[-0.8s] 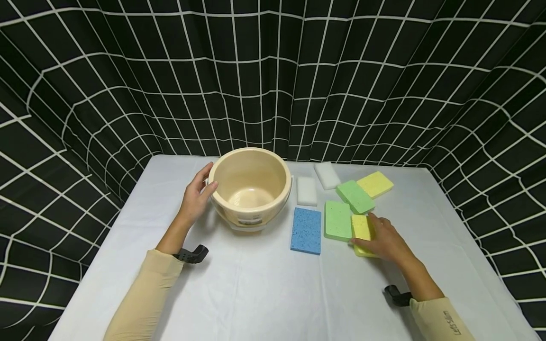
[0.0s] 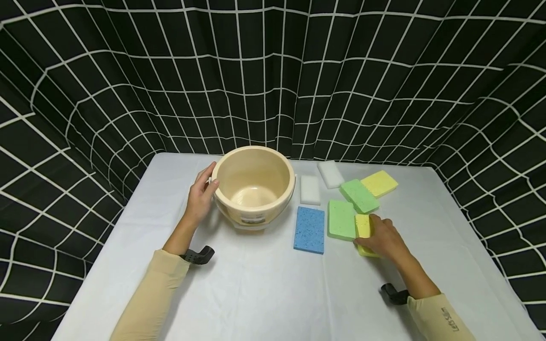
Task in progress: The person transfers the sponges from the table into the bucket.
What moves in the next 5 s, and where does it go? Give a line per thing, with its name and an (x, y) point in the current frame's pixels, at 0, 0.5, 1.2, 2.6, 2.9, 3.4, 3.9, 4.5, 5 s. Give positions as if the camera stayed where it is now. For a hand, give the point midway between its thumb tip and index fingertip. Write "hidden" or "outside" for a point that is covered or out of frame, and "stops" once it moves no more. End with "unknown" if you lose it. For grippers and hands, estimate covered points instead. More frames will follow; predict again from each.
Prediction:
yellow sponge: (369, 236) (372, 236) (373, 204) (304, 153) (290, 151) (267, 159) (253, 171) (248, 183) (248, 188)
right hand: (369, 229) (376, 228) (376, 197) (306, 149) (291, 148) (266, 157) (253, 170) (250, 184) (249, 187)

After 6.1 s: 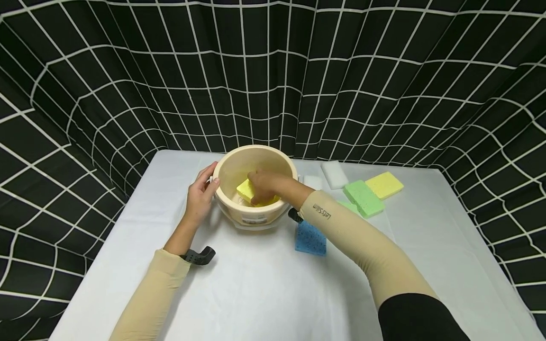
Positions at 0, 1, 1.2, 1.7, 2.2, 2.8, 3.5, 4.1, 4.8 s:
right hand: (257, 194) (249, 185) (252, 175) (297, 150) (352, 149) (378, 167) (383, 184) (383, 188) (388, 188)

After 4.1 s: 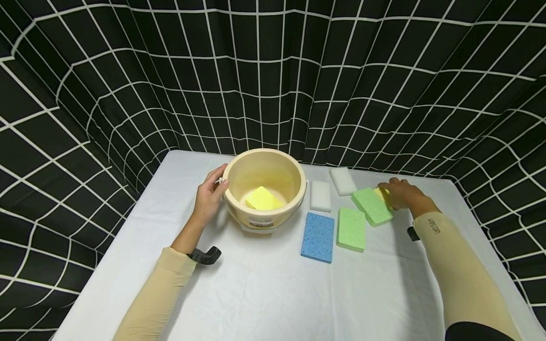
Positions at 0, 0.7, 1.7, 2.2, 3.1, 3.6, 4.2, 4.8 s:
yellow sponge: (392, 196) (394, 196) (400, 194) (397, 190) (391, 174) (376, 170) (354, 166) (333, 160)
right hand: (393, 196) (398, 196) (401, 189) (396, 182) (389, 165) (371, 160) (346, 157) (324, 151)

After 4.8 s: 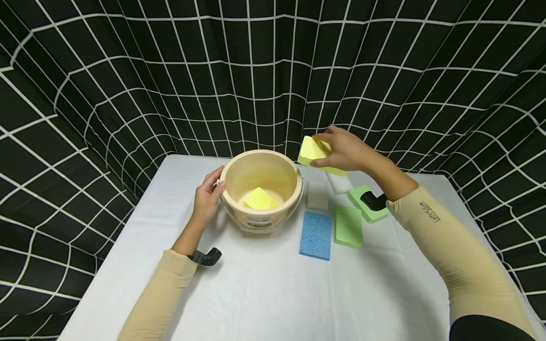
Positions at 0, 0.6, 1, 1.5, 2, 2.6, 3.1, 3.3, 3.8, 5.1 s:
yellow sponge: (322, 156) (294, 156) (277, 162) (266, 169) (263, 177) (261, 181) (260, 186) (261, 188) (263, 193) (264, 198)
right hand: (317, 150) (288, 152) (271, 158) (259, 166) (256, 173) (256, 178) (256, 189) (256, 189) (260, 194) (251, 181)

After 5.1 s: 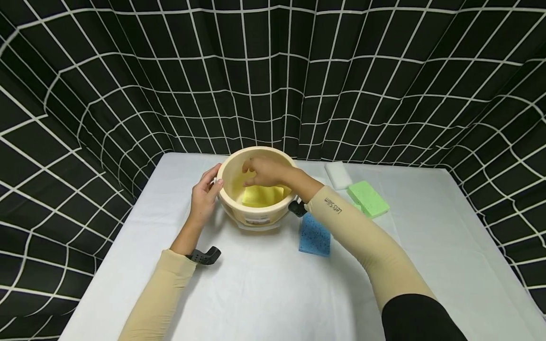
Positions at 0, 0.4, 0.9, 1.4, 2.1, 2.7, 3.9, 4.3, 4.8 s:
right hand: (249, 179) (251, 168) (274, 158) (317, 158) (358, 165) (366, 177) (369, 198) stops

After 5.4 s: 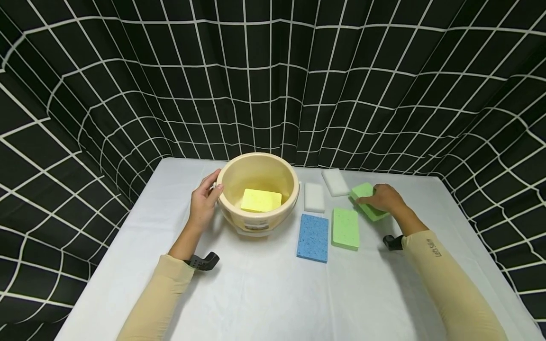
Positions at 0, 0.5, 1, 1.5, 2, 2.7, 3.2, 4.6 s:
green sponge: (369, 202) (367, 191) (362, 175) (347, 168) (334, 159) (310, 153) (284, 154) (256, 178)
right hand: (373, 194) (369, 182) (365, 166) (350, 160) (336, 152) (310, 146) (283, 149) (251, 176)

